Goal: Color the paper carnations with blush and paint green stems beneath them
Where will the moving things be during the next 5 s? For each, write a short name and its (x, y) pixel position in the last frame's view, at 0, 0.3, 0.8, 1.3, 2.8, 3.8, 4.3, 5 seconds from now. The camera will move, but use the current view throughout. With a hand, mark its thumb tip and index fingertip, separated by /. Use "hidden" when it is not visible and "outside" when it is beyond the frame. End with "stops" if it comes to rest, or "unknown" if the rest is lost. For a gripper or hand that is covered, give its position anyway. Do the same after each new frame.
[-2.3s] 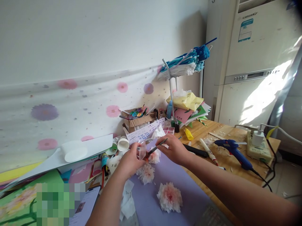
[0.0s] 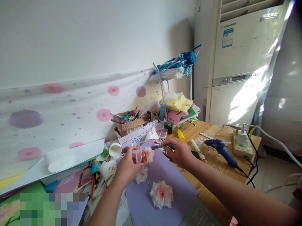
small clear blush palette: (140, 156) (140, 158) (138, 158) (137, 158) (137, 156) (125, 156) (131, 181) (133, 183)
dark-handled makeup brush: (160, 146) (158, 149) (155, 154) (155, 155) (153, 149) (152, 149) (150, 163) (149, 165)
left hand: (143, 157)/(141, 152) (143, 158)/(141, 153) (141, 160)/(139, 155) (140, 161)/(138, 156) (141, 156)/(139, 151) (125, 158)/(122, 154) (134, 180)/(131, 173) (132, 181)/(130, 173)
right hand: (164, 148)/(160, 148) (162, 149)/(159, 149) (161, 151)/(157, 151) (159, 152)/(157, 153) (157, 148)/(155, 149) (155, 148)/(153, 150) (153, 159)/(152, 161) (149, 165)/(148, 166)

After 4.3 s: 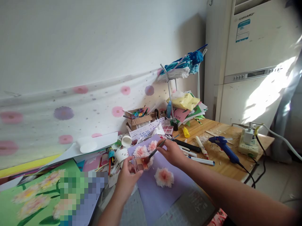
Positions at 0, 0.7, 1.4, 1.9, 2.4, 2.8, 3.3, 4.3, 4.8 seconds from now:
small clear blush palette: (139, 165) (141, 167) (139, 167) (138, 165) (140, 158) (141, 157) (138, 154) (135, 152) (133, 151)
dark-handled makeup brush: (155, 151) (153, 153) (153, 152) (153, 151) (161, 145) (156, 146) (155, 148) (149, 155) (149, 159)
left hand: (141, 164)/(139, 159) (140, 165)/(138, 159) (139, 165)/(137, 160) (136, 164)/(134, 159) (136, 147)/(138, 144) (140, 149)/(141, 146) (135, 147)/(136, 146) unknown
right hand: (157, 148)/(156, 149) (154, 152)/(153, 153) (153, 152)/(152, 152) (154, 150)/(154, 151) (165, 141)/(164, 142) (158, 144)/(157, 146) (156, 148)/(155, 149) (150, 153)/(151, 155) (150, 153)/(150, 156)

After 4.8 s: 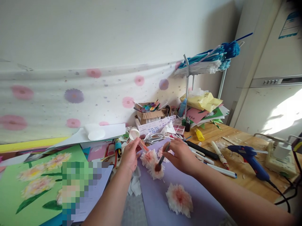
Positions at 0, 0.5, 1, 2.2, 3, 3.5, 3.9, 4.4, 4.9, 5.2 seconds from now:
small clear blush palette: (143, 146) (148, 146) (154, 147) (141, 156) (141, 156) (140, 156) (140, 158) (138, 155) (139, 151) (138, 150)
dark-handled makeup brush: (162, 158) (155, 153) (175, 139) (157, 149) (158, 149) (157, 150) (157, 151) (154, 144) (153, 144) (152, 142)
right hand: (164, 151)/(164, 155) (159, 149)/(158, 151) (180, 136)/(179, 137) (161, 146)/(159, 147) (160, 148)/(159, 150) (160, 150)/(159, 151) (159, 151)/(159, 153) (155, 145)/(154, 147) (156, 142)/(153, 143) (155, 141)/(152, 142)

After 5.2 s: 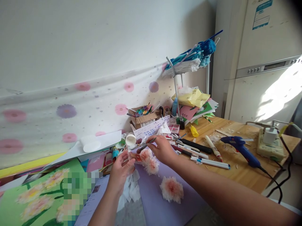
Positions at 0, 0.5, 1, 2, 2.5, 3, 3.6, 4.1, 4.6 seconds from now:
small clear blush palette: (134, 156) (131, 158) (150, 172) (160, 179) (160, 178) (160, 179) (151, 175) (147, 181) hidden
dark-handled makeup brush: (145, 146) (147, 149) (177, 148) (185, 170) (185, 168) (184, 168) (182, 175) (189, 161) (191, 171)
left hand: (131, 155)/(130, 150) (129, 155)/(127, 150) (148, 169)/(148, 160) (163, 182)/(161, 166) (160, 181)/(158, 165) (161, 183)/(158, 165) (150, 171)/(148, 160) (143, 186)/(142, 166) unknown
right hand: (148, 145)/(145, 146) (152, 146)/(150, 147) (180, 143)/(181, 145) (187, 168)/(185, 171) (185, 166)/(185, 170) (184, 169)/(183, 172) (184, 167)/(184, 171) (191, 153)/(193, 155) (194, 168)/(192, 170)

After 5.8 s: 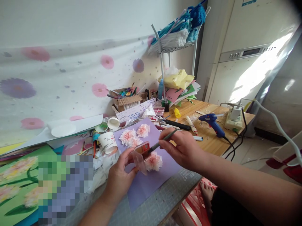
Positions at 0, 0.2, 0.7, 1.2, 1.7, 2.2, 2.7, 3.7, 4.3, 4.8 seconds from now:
small clear blush palette: (142, 156) (143, 157) (142, 155) (141, 154) (140, 154) (141, 154) (142, 153) (143, 154) (126, 145) (123, 144)
dark-handled makeup brush: (159, 143) (160, 144) (159, 144) (160, 142) (161, 144) (162, 145) (163, 141) (165, 139) (161, 138) (157, 127)
left hand: (139, 164)/(134, 149) (139, 165)/(135, 150) (138, 164)/(134, 150) (138, 163)/(133, 149) (138, 163)/(132, 148) (139, 162)/(132, 148) (138, 163)/(132, 149) (139, 164)/(133, 149) (128, 153)/(116, 143) (126, 151)/(113, 142)
right hand: (159, 142)/(160, 146) (159, 141)/(161, 146) (159, 141)/(160, 146) (160, 139)/(160, 144) (161, 141)/(162, 145) (159, 142)/(161, 146) (160, 139)/(162, 143) (162, 137)/(165, 142) (160, 138)/(161, 142) (157, 127)/(158, 130)

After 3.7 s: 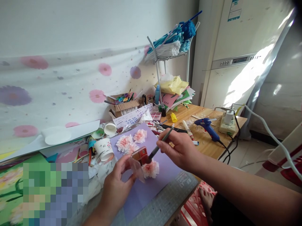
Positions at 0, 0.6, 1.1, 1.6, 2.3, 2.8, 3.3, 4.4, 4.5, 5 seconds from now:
small clear blush palette: (139, 161) (123, 152) (120, 151) (121, 150) (118, 143) (115, 140) (132, 133) (130, 158) stops
dark-handled makeup brush: (159, 145) (156, 144) (153, 133) (133, 132) (133, 129) (128, 132) (143, 125) (156, 154) (157, 156) (158, 160)
left hand: (135, 171)/(129, 156) (124, 161)/(112, 150) (122, 159)/(109, 149) (124, 155)/(114, 146) (117, 146)/(111, 139) (111, 140)/(108, 136) (130, 132)/(129, 128) (135, 169)/(124, 150) (135, 169)/(125, 150) (137, 169)/(129, 151)
right hand: (157, 144)/(160, 148) (155, 144)/(156, 148) (153, 134)/(153, 136) (134, 132)/(133, 134) (132, 127)/(132, 129) (128, 128)/(127, 130) (144, 120)/(145, 123) (161, 156)/(155, 165) (163, 158)/(156, 168) (162, 160)/(158, 172)

